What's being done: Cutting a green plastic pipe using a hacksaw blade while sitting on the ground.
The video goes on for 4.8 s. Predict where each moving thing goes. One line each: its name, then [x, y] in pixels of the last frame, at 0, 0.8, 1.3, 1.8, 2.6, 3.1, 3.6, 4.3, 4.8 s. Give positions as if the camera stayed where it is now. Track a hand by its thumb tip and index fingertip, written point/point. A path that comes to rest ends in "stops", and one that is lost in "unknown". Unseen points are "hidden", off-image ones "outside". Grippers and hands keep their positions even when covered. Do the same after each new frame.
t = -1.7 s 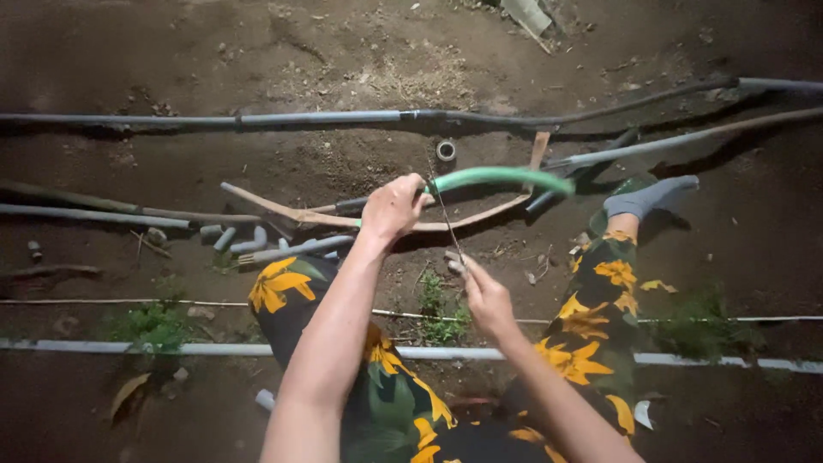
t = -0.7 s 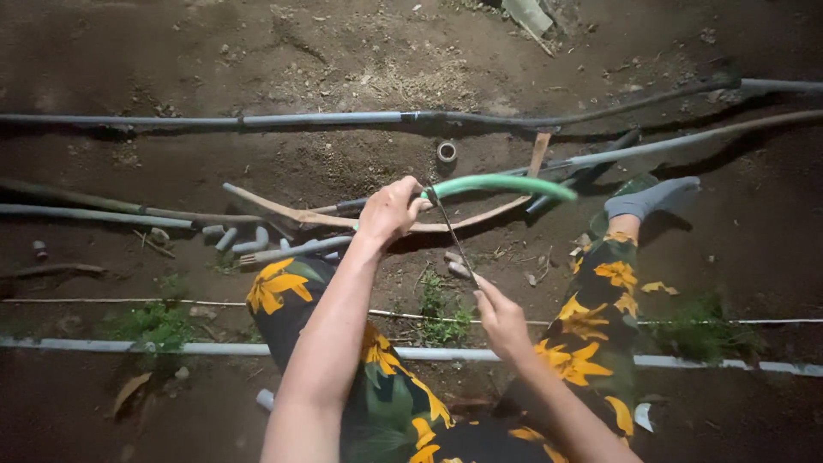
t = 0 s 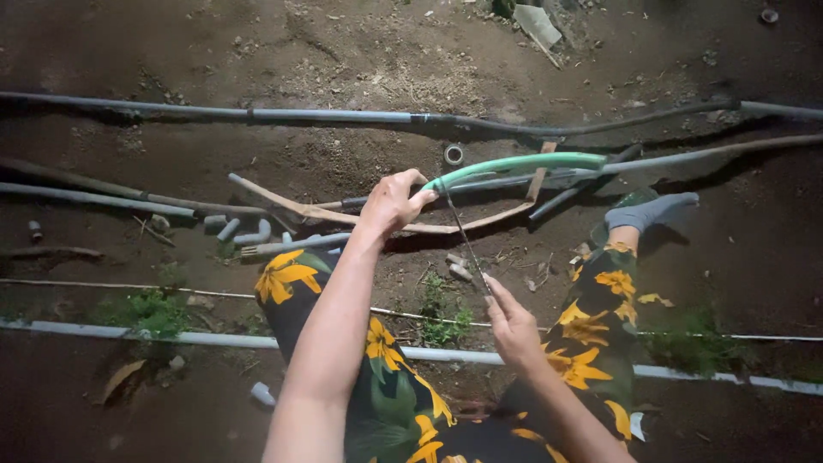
green plastic pipe: [504, 163] [511, 182] [517, 185] [513, 176] [516, 180] [501, 156] [508, 162] [517, 164] [522, 172]
hacksaw blade: [463, 231] [441, 184] [448, 188] [452, 211] [440, 180] [485, 228] [467, 231] [455, 223] [460, 220]
right hand: [488, 306]/[483, 282] [464, 260]/[459, 238] [463, 260]/[459, 236] [465, 272]/[460, 251] [457, 251]/[453, 230] [505, 308]/[499, 285] [492, 304]/[486, 282] [474, 286]/[467, 262] [476, 281]/[473, 261]

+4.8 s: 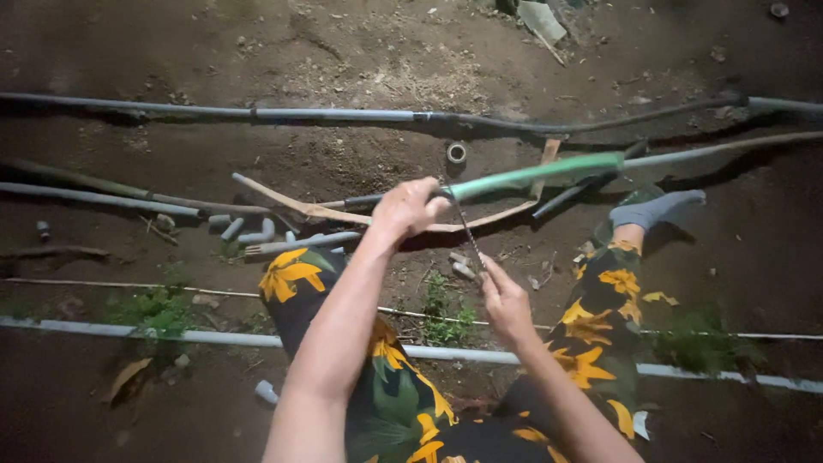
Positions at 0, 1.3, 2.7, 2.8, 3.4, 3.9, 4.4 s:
green plastic pipe: [527, 174] [536, 179] [504, 139] [504, 139] [514, 156] stops
hacksaw blade: [464, 221] [455, 192] [482, 227] [486, 221] [465, 242] [461, 234] [460, 234]
left hand: [443, 206]/[437, 198] [445, 207]/[436, 200] [433, 197]/[426, 187] [433, 196]/[426, 185] [436, 202]/[429, 193] stops
right hand: [481, 283]/[477, 262] [476, 265]/[473, 245] [498, 305]/[493, 281] [505, 306]/[500, 280] [493, 315]/[489, 291] [476, 296]/[471, 272] [481, 299]/[477, 278]

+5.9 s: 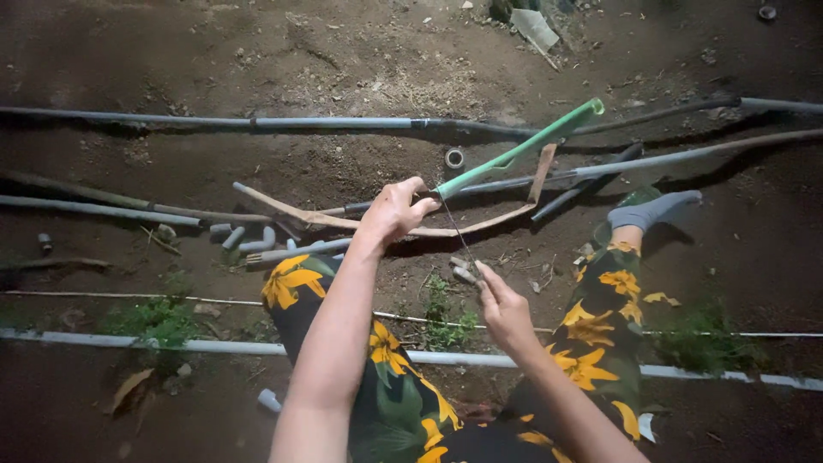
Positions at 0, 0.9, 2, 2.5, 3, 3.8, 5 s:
green plastic pipe: [514, 152] [520, 164] [515, 159] [509, 156] [512, 166] [515, 177] [506, 150]
hacksaw blade: [454, 224] [442, 189] [451, 216] [452, 229] [455, 229] [443, 198] [449, 219]
right hand: [481, 292]/[475, 268] [466, 267]/[459, 243] [469, 286]/[464, 264] [472, 293]/[465, 269] [471, 288]/[464, 265] [459, 266]/[453, 244] [466, 278]/[460, 255]

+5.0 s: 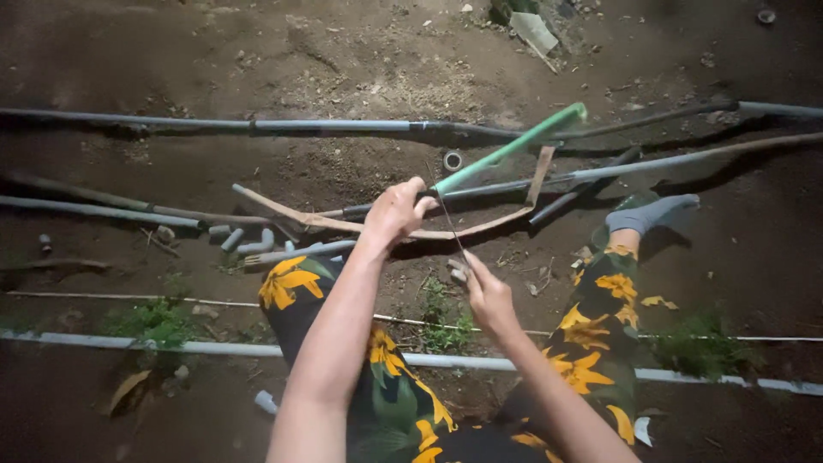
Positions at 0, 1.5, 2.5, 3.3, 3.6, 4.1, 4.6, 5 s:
green plastic pipe: [505, 150] [525, 180] [507, 191] [512, 164] [511, 161] [525, 174] [515, 150] [519, 166]
hacksaw blade: [449, 219] [444, 186] [508, 235] [473, 250] [469, 251] [464, 237] [458, 226] [456, 216]
right hand: [466, 277]/[460, 255] [462, 255]/[457, 233] [518, 324]/[522, 295] [500, 322]/[495, 296] [498, 322]/[492, 298] [487, 302]/[481, 277] [477, 286]/[472, 261] [473, 276]/[468, 251]

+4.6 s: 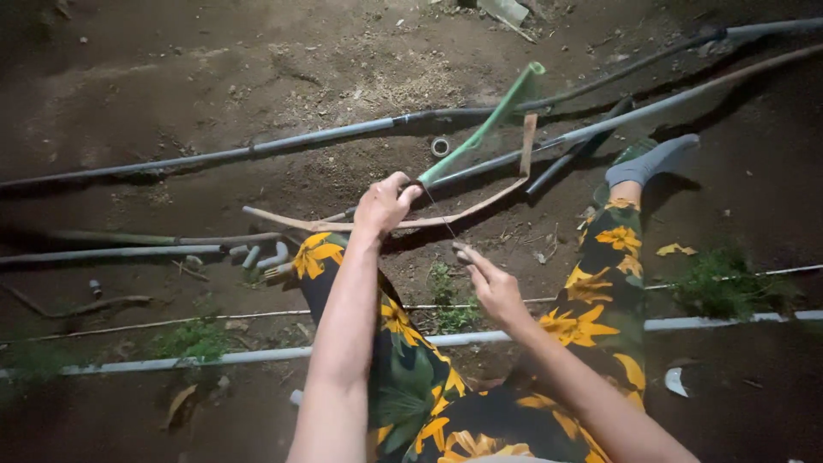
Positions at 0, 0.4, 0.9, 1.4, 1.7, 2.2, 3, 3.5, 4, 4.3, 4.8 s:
green plastic pipe: [481, 134] [488, 148] [488, 150] [488, 153] [491, 158] [495, 159] [482, 143] [471, 137] [491, 171] [496, 187] [476, 151]
hacksaw blade: [440, 216] [436, 208] [432, 199] [435, 205] [437, 200] [431, 196] [441, 217] [436, 215] [438, 215] [438, 204] [455, 222]
left hand: [418, 194]/[412, 189] [418, 194]/[413, 190] [421, 200]/[414, 192] [420, 199]/[412, 191] [424, 201]/[419, 195] [424, 203]/[420, 196] [415, 200]/[412, 192] [416, 199]/[413, 191] [417, 207]/[414, 198] [421, 213]/[417, 199] [416, 204]/[408, 193]
right hand: [467, 271]/[459, 248] [462, 262]/[454, 239] [456, 252]/[449, 231] [458, 258]/[452, 237] [457, 250]/[450, 228] [453, 242]/[445, 220] [465, 269]/[459, 248] [462, 265]/[454, 243] [458, 260]/[450, 239] [453, 252]/[447, 230] [491, 287]/[484, 268]

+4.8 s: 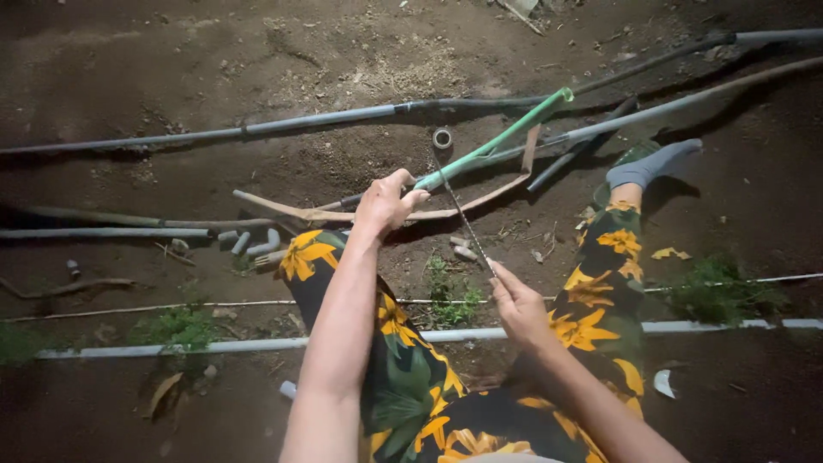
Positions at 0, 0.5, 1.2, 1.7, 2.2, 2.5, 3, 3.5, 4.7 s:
hacksaw blade: [463, 219] [456, 225] [452, 220] [445, 215] [440, 197] [445, 214] [448, 214] [441, 209] [431, 198]
right hand: [495, 287]/[489, 266] [487, 289]/[483, 269] [475, 271]/[467, 248] [470, 267]/[464, 246] [460, 251]/[453, 228] [464, 267]/[458, 245] [468, 268]/[462, 245] [460, 262]/[454, 239] [455, 246]/[447, 225]

